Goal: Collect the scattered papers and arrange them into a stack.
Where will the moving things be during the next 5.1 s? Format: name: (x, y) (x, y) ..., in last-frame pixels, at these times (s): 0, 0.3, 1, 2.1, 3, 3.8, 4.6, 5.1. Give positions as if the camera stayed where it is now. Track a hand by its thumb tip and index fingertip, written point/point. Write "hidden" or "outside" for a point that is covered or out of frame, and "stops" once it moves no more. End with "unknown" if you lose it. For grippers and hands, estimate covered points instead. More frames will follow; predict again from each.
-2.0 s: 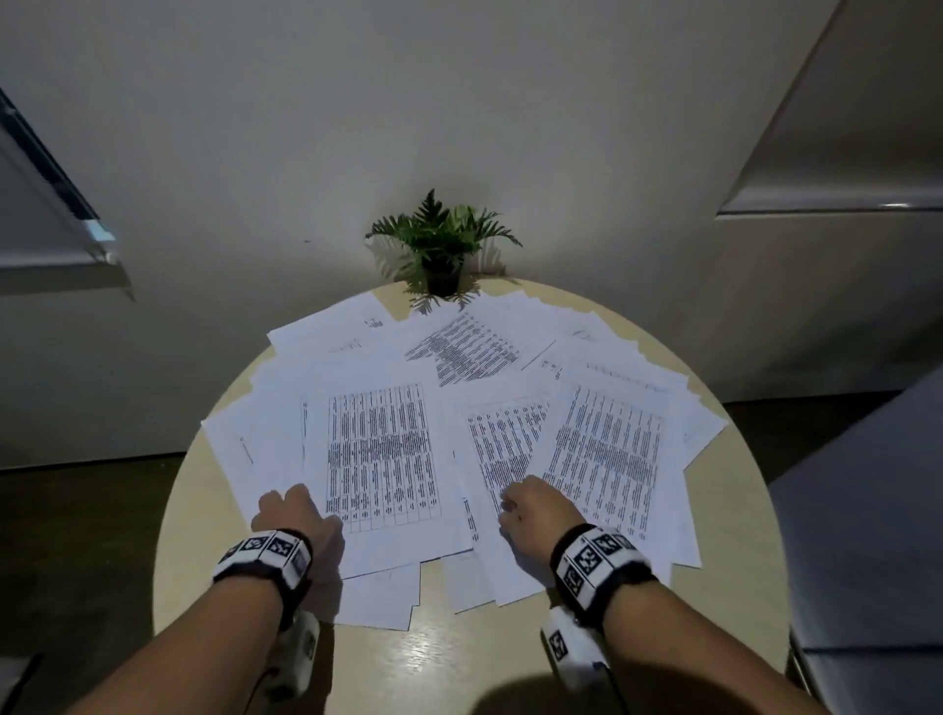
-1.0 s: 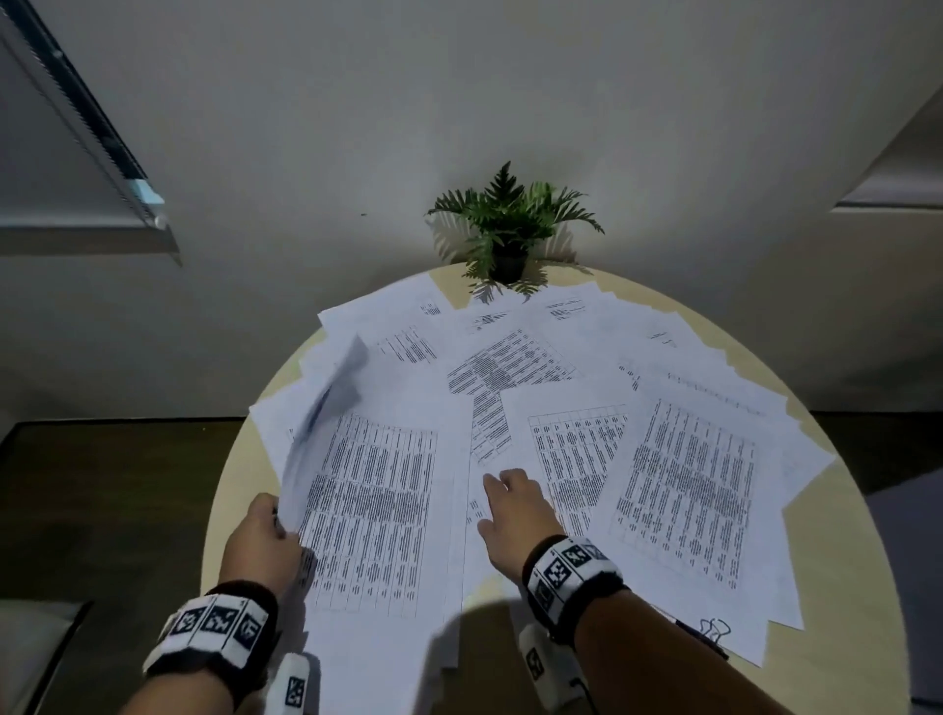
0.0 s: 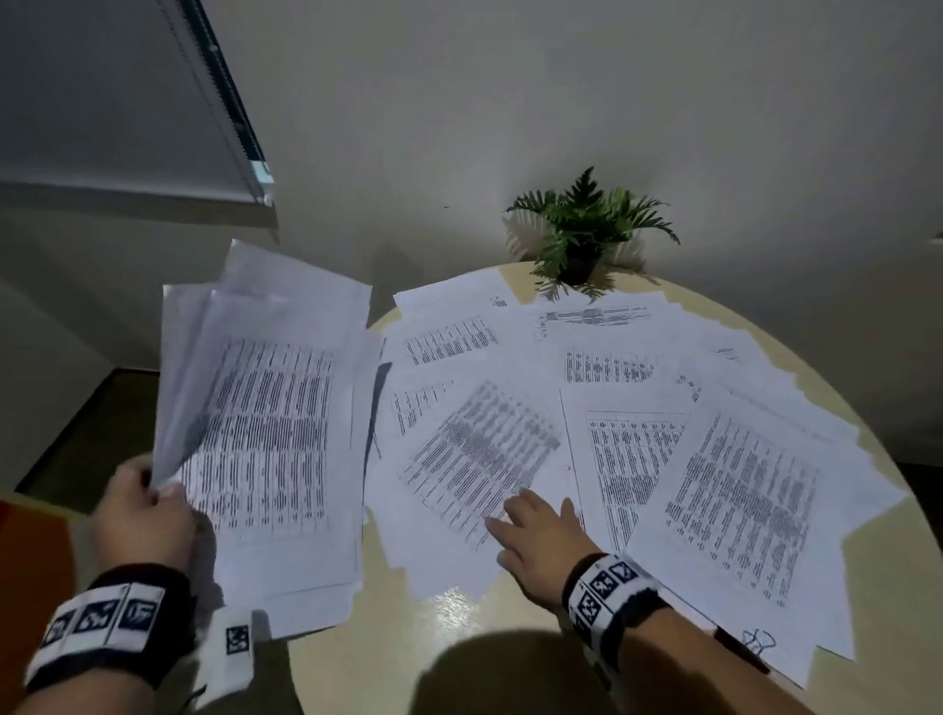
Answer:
bunch of printed paper sheets: (265, 438) (318, 353) (498, 478) (470, 480) (461, 476) (439, 517) (500, 433) (528, 411)
left hand: (171, 484)/(175, 458) (241, 408)/(247, 402) (441, 458)/(426, 459) (423, 489)/(412, 482) (411, 493)/(404, 484) (394, 498)/(393, 477) (405, 453)/(403, 436) (433, 454)/(413, 390)
right hand: (507, 547)/(490, 518) (537, 558)/(537, 564) (555, 530)/(569, 499) (687, 510)/(731, 476) (727, 485)/(736, 481) (633, 428)/(625, 436) (563, 491)/(565, 453) (605, 464)/(630, 400)

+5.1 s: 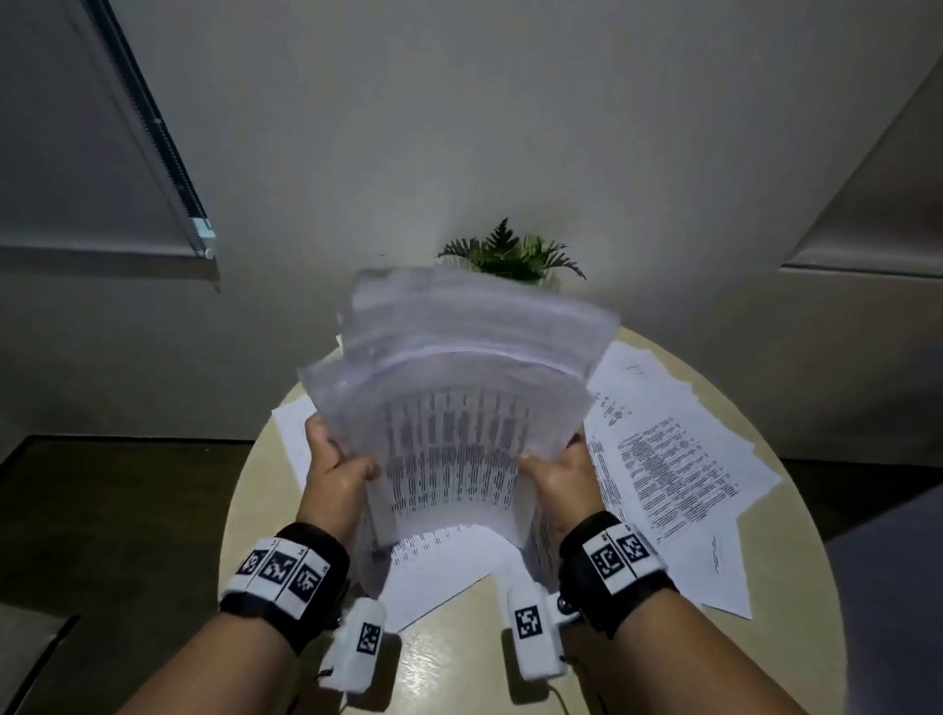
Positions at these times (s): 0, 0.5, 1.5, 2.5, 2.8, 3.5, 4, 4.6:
bunch of printed paper sheets: (454, 420) (458, 452) (447, 442) (510, 511) (515, 517) (647, 437) (765, 383) (726, 393)
bunch of printed paper sheets: hidden hidden hidden (397, 475) (400, 444) (491, 352) (517, 380) (570, 463)
left hand: (371, 464)/(349, 405) (377, 456)/(362, 414) (383, 486)/(382, 467) (378, 502)/(352, 490) (354, 480)/(357, 469) (368, 392)/(378, 382) (465, 433)/(454, 440) (515, 468)/(453, 435)
right hand: (520, 458)/(535, 402) (530, 471)/(537, 408) (509, 478)/(510, 472) (578, 529)/(571, 525) (579, 523)/(575, 523) (698, 458)/(689, 455) (846, 425)/(839, 434) (791, 422)/(790, 429)

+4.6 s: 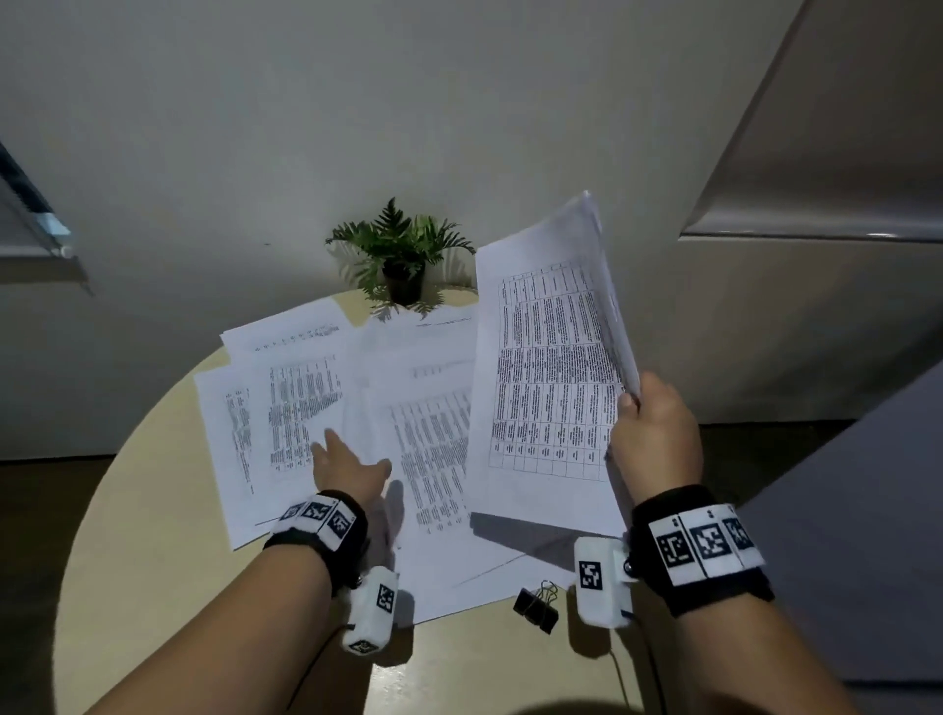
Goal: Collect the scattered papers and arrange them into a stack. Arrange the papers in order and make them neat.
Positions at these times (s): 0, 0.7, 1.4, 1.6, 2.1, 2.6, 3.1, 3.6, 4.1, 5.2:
bunch of printed paper sheets: (553, 369) (233, 420) (342, 567) (355, 580) (350, 534) (191, 550) (196, 533) (173, 527) stops
bunch of printed paper sheets: (435, 457) (435, 457) (435, 457) (435, 457) (435, 457) (435, 457) (435, 457) (435, 457) (484, 448) (520, 419)
left hand: (387, 461)/(322, 432) (136, 481)/(113, 450) (235, 490)/(231, 453) (258, 475)/(256, 438) (231, 447)/(241, 454) (84, 568)/(96, 531) (100, 543)/(99, 502) (333, 455)/(333, 440) (406, 475)/(393, 465) (381, 436)/(393, 380)
right hand: (632, 393)/(628, 400) (301, 470)/(298, 439) (394, 568)/(391, 560) (406, 585)/(404, 564) (394, 547)/(395, 542) (256, 551)/(259, 506) (279, 538)/(279, 510) (512, 447)/(514, 460) (574, 461)/(578, 458) (594, 431)/(588, 416)

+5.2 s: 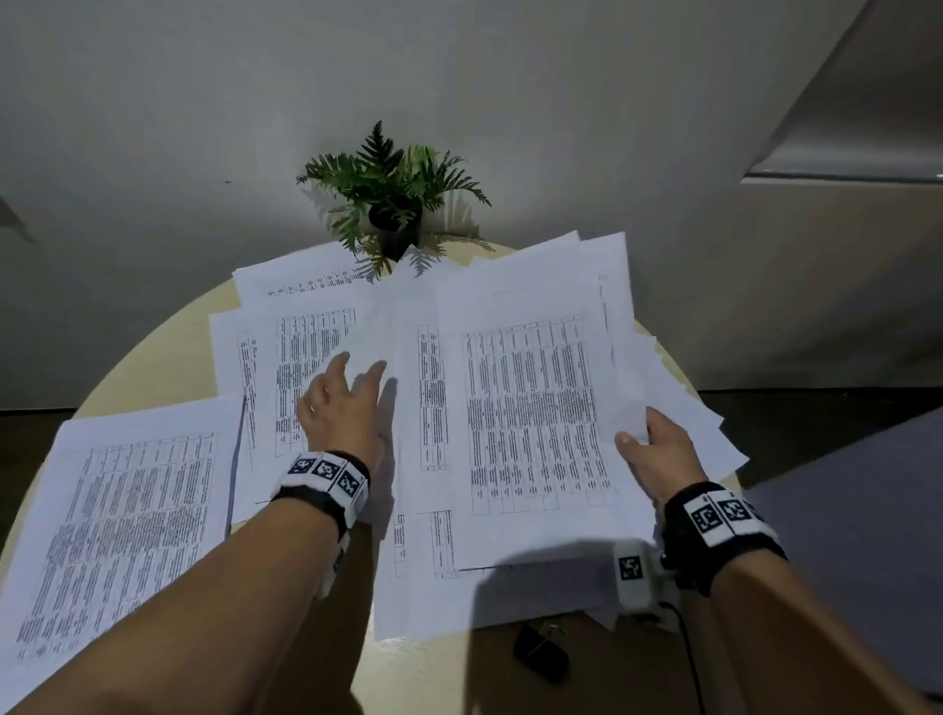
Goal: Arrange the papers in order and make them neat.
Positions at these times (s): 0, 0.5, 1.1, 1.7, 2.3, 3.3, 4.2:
bunch of printed paper sheets: (530, 413) (519, 415) (484, 474) (519, 458) (535, 444) (474, 401) (311, 510)
left hand: (361, 433)/(376, 364) (409, 431)/(391, 382) (411, 480)/(407, 482) (394, 440)/(357, 420) (350, 437)/(297, 396) (233, 508)/(210, 464) (186, 564)/(205, 516)
right hand: (621, 435)/(613, 413) (606, 436)/(601, 424) (558, 451)/(575, 421) (605, 426)/(591, 413) (629, 406)/(611, 389) (562, 414)/(550, 398) (417, 499)/(446, 462)

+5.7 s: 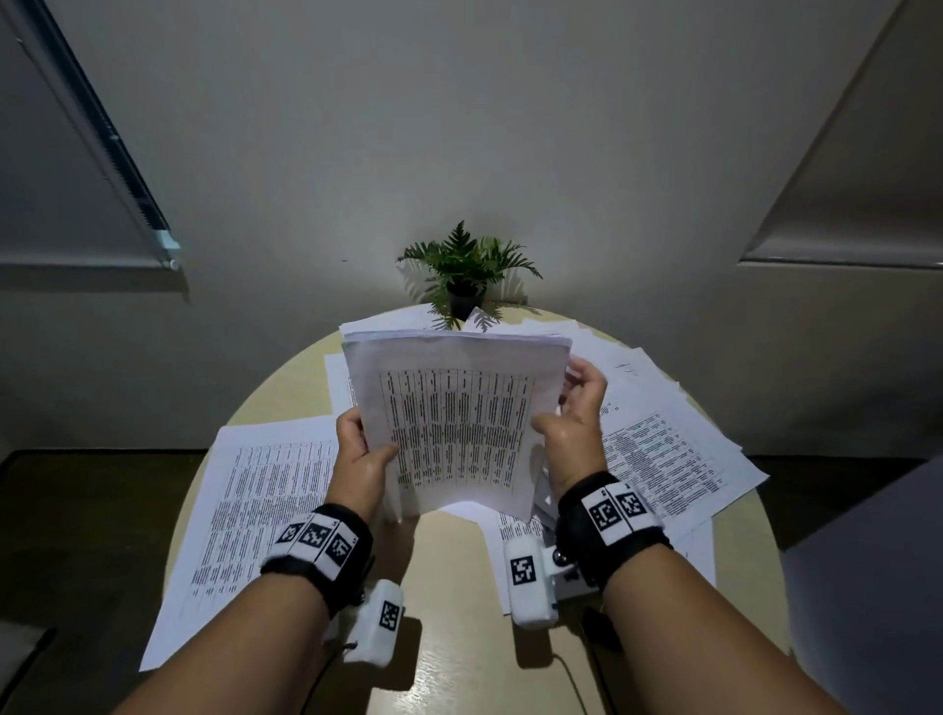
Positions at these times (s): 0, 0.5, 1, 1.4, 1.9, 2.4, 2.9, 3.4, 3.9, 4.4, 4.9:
bunch of printed paper sheets: (457, 425) (455, 417) (313, 500) (268, 522) (272, 518) (257, 515) stops
bunch of printed paper sheets: (663, 461) (663, 461) (663, 461) (663, 461) (663, 461) (663, 461) (626, 461) (597, 417) (589, 444) (580, 435) (597, 448)
left hand: (393, 449)/(379, 413) (394, 480)/(394, 456) (214, 566)/(227, 541) (161, 585)/(179, 548) (241, 525)/(222, 480) (472, 454)/(459, 424) (551, 445)/(531, 441) (541, 473)/(532, 448) (485, 445)/(471, 450) (493, 483)/(486, 456) (452, 462)/(434, 442)
right hand: (534, 422)/(559, 361) (514, 466)/(515, 457) (372, 524)/(363, 506) (338, 558)/(339, 517) (371, 498)/(369, 484) (671, 482)/(671, 492) (686, 501)/(700, 497) (644, 448)/(662, 431) (646, 459)/(655, 454) (636, 447)/(643, 452) (659, 462)/(656, 455)

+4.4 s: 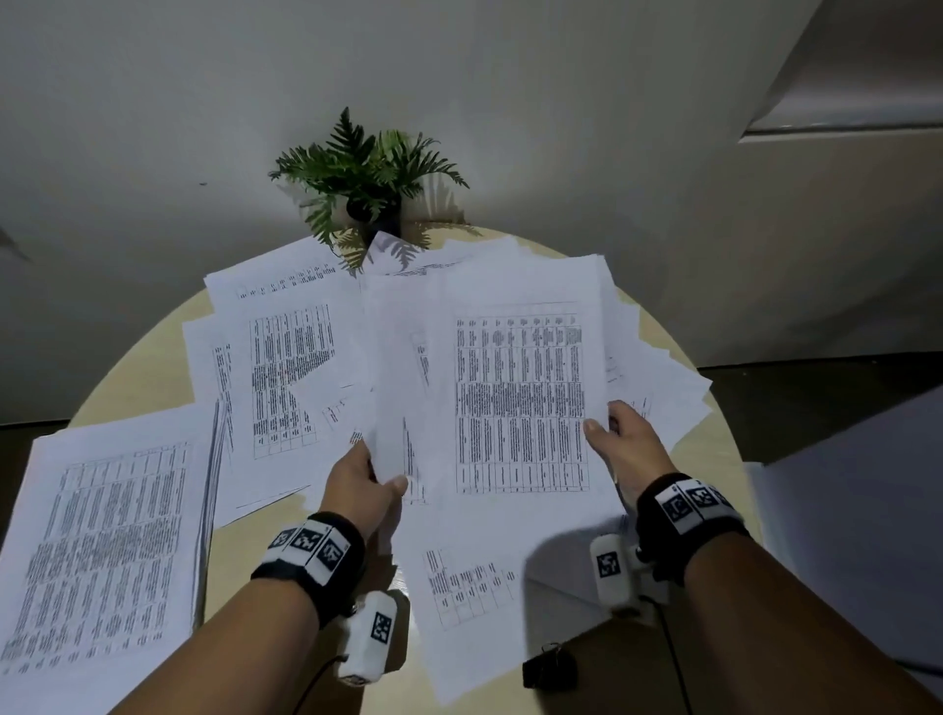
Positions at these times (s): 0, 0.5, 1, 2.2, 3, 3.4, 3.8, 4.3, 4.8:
bunch of printed paper sheets: (516, 404) (539, 417) (536, 423) (600, 417) (626, 428) (612, 389) (490, 412) (415, 484) (326, 416)
left hand: (403, 479)/(395, 443) (349, 458)/(326, 432) (390, 470)/(347, 442) (432, 431)/(431, 440) (485, 428)/(471, 428) (442, 430)/(434, 430) (356, 523)/(343, 531) (343, 543)/(330, 521) (225, 447)/(219, 403)
right hand: (584, 419)/(592, 428) (616, 431)/(613, 420) (610, 441)/(614, 435) (682, 453)/(675, 454) (704, 469)/(706, 487) (692, 429)/(679, 415) (571, 416)/(561, 394) (491, 476)/(494, 456) (434, 445)/(415, 394)

